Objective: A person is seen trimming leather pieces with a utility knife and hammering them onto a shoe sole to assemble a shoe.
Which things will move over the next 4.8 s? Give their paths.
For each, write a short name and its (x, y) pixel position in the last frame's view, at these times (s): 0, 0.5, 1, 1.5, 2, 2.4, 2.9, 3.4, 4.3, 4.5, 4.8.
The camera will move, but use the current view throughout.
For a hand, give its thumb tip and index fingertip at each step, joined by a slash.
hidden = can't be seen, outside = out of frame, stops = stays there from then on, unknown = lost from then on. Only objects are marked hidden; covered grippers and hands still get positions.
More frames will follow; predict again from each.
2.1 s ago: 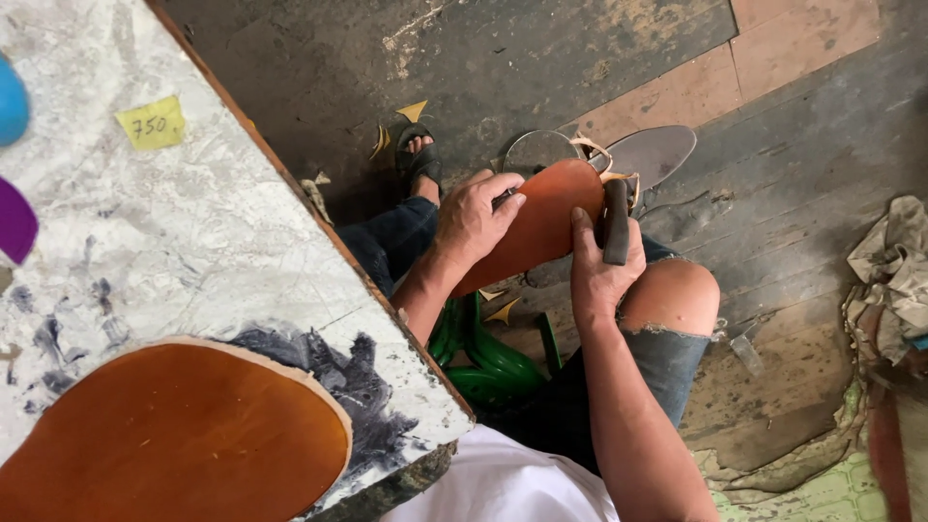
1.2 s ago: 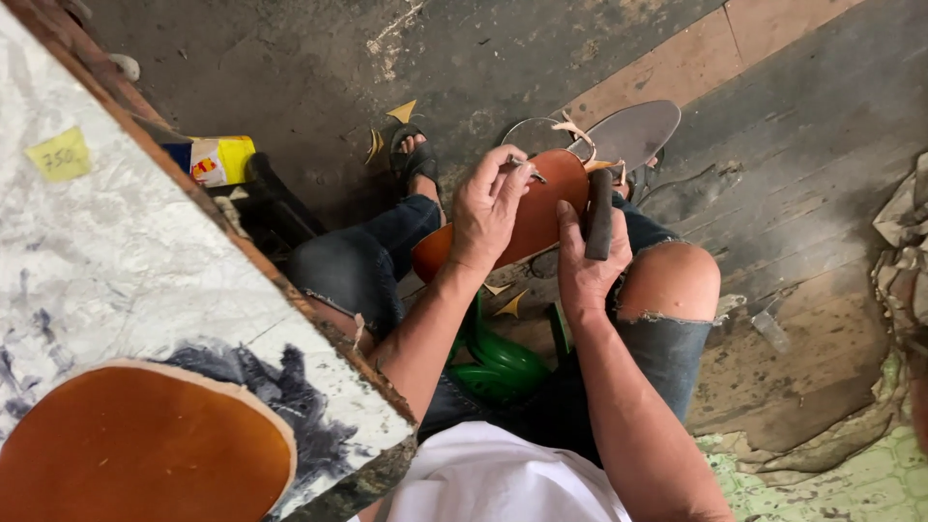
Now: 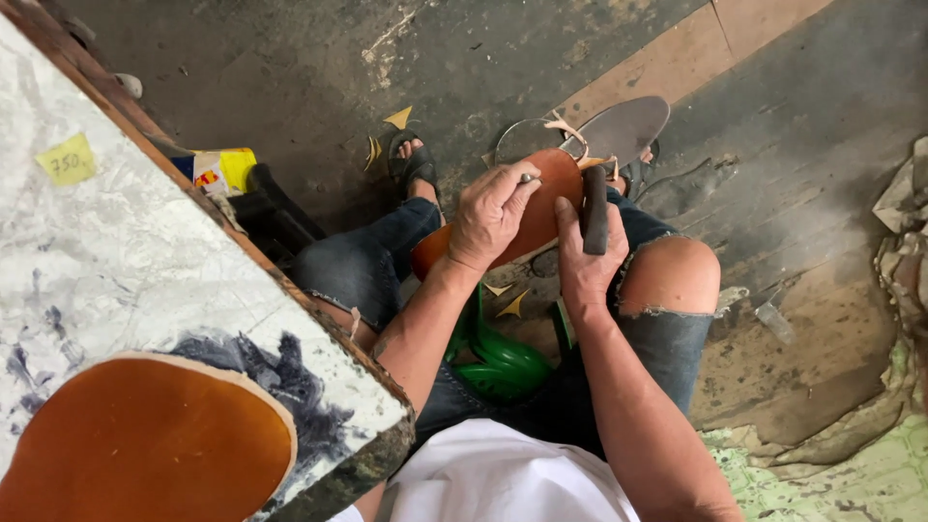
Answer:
brown leather insole: (513, 220) (515, 223) (516, 228) (499, 231) (491, 240) (508, 233) stops
metal hammer: (594, 209) (654, 238) (654, 252) (677, 242) (610, 203) (581, 213) (574, 199) (572, 208) (574, 205) (581, 198) (571, 203)
small metal hole punch: (528, 178) (526, 185) (535, 186) (536, 191) (534, 206) (514, 170) (535, 192) (536, 199) (537, 213) (536, 202) (535, 202)
left hand: (537, 181)/(541, 173) (532, 185)/(537, 179) (542, 189)/(541, 183) (541, 194)/(545, 188) (535, 201)/(545, 197) (530, 174)/(528, 173) (541, 196)/(545, 187) (539, 195)/(537, 193) (536, 220)/(541, 220) (544, 220)/(546, 214) (543, 223)/(543, 222)
right hand: (564, 200)/(575, 214) (649, 228)/(645, 231) (621, 274)/(603, 265) (650, 270)/(643, 275) (605, 229)/(612, 205) (572, 236)/(587, 217) (564, 228)/(577, 206) (564, 230)/(583, 209) (566, 225)/(586, 222) (569, 221)/(584, 208) (560, 225)/(577, 202)

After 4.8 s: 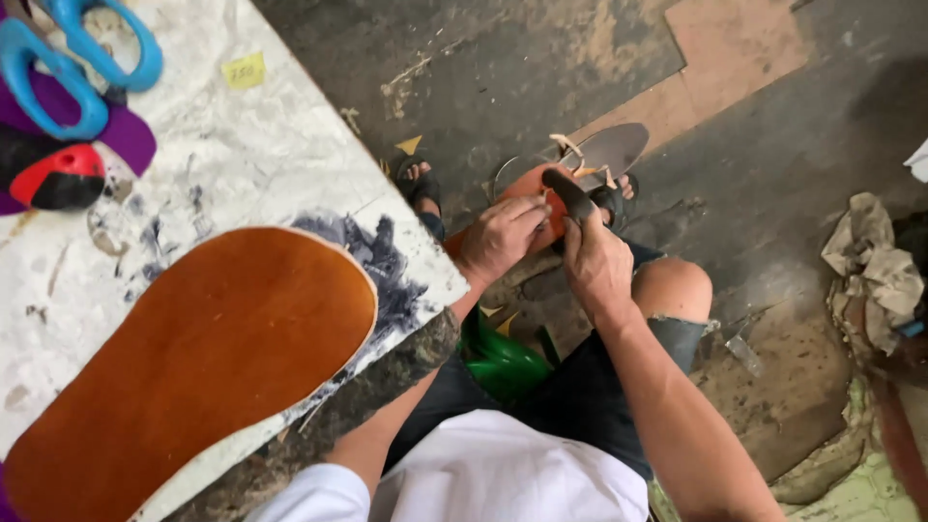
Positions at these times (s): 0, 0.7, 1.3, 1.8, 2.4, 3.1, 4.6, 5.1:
metal hammer: (573, 203) (573, 208) (589, 202) (590, 174) (587, 165) (586, 163) (613, 221) (598, 212)
small metal hole punch: (542, 200) (491, 177) (502, 195) (499, 194) (532, 174) (531, 178) (541, 182) (544, 187)
left hand: (549, 218)/(548, 218) (501, 186)/(500, 172) (519, 200)/(523, 175) (516, 198)/(522, 178) (536, 170)/(535, 161) (534, 175)/(535, 171) (548, 188)/(549, 184) (553, 192)/(554, 189)
right hand: (563, 221)/(577, 204) (564, 226)/(578, 232) (581, 218)/(590, 206) (555, 194)/(576, 204) (553, 189)/(575, 198) (552, 188)/(574, 196) (611, 245)/(612, 231) (592, 235)/(594, 228)

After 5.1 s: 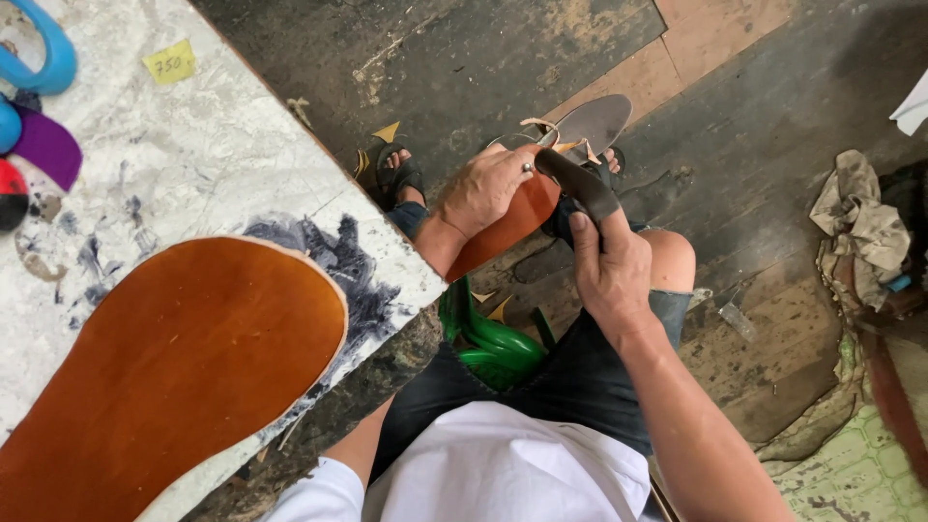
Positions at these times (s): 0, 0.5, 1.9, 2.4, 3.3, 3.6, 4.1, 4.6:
metal hammer: (583, 191) (599, 202) (558, 191) (547, 187) (564, 195) (579, 178) stops
small metal hole punch: (526, 168) (528, 174) (519, 188) (505, 183) (483, 175) (482, 173) (495, 147) (505, 165)
left hand: (536, 172)/(537, 169) (534, 177)/(527, 180) (515, 198)/(523, 192) (533, 178)/(536, 174) (509, 187)/(500, 161) (507, 184)/(501, 161) (506, 157)/(505, 138) (510, 164)/(506, 160)
right hand: (578, 216)/(580, 209) (578, 213)/(594, 194) (552, 209)/(562, 205) (546, 210)/(559, 201) (557, 212)/(567, 206) (568, 200)/(577, 210) (566, 195)/(578, 186) (567, 193)/(578, 178)

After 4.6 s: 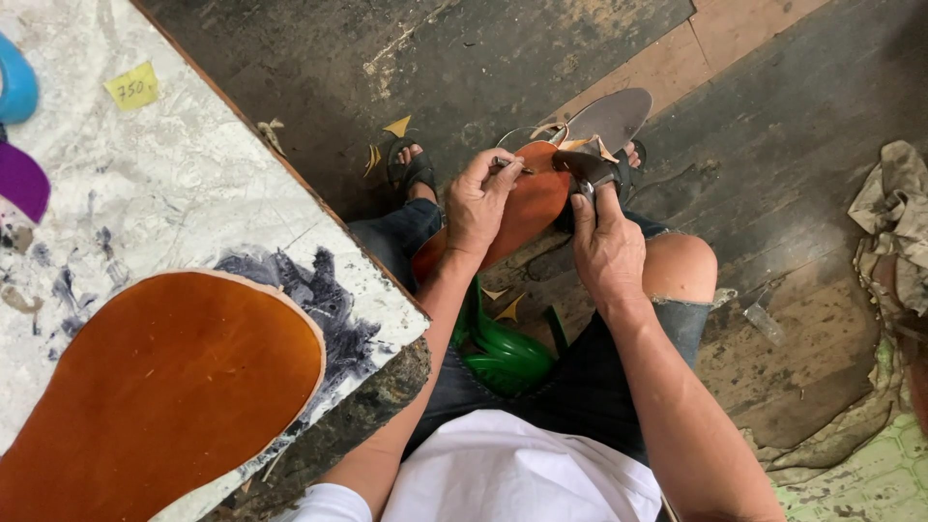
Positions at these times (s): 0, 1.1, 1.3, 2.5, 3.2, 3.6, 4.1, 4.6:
brown leather insole: (508, 213) (507, 214) (508, 215) (500, 220) (509, 213) (509, 212) (542, 262) outside
metal hammer: (586, 178) (586, 179) (588, 176) (556, 188) (584, 179) (555, 187) (683, 214) outside
small metal hole punch: (510, 165) (520, 177) (521, 180) (491, 155) (485, 175) (486, 171) (503, 228) outside
left hand: (516, 164)/(512, 160) (529, 176)/(529, 169) (534, 180)/(532, 174) (501, 155)/(504, 154) (504, 179)/(502, 158) (508, 180)/(504, 160) (542, 239)/(537, 211) outside
right hand: (576, 195)/(589, 178) (575, 197)/(586, 179) (582, 202)/(586, 190) (555, 208)/(569, 191) (573, 202)/(580, 201) (553, 206)/(572, 189) (619, 238)/(640, 234) outside

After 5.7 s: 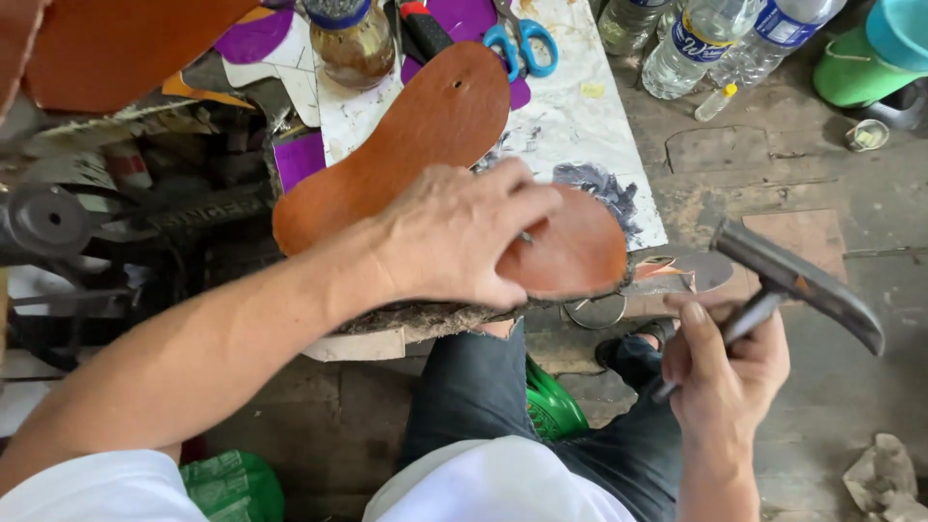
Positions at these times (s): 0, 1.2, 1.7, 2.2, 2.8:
brown leather insole: (486, 254) (592, 293) (588, 272) (584, 289) (588, 283)
metal hammer: (768, 297) (688, 265) (676, 235) (669, 262) (670, 262)
small metal hole punch: (523, 236) (563, 274) (559, 254) (557, 270) (570, 247)
left hand: (529, 307)/(552, 212) (588, 286)/(590, 267) (577, 264)/(581, 252) (573, 282)/(572, 266) (580, 256)/(580, 248)
right hand: (695, 306)/(692, 311) (669, 281)/(678, 291) (664, 255)/(677, 266) (660, 278)/(664, 281) (662, 277)/(665, 282)

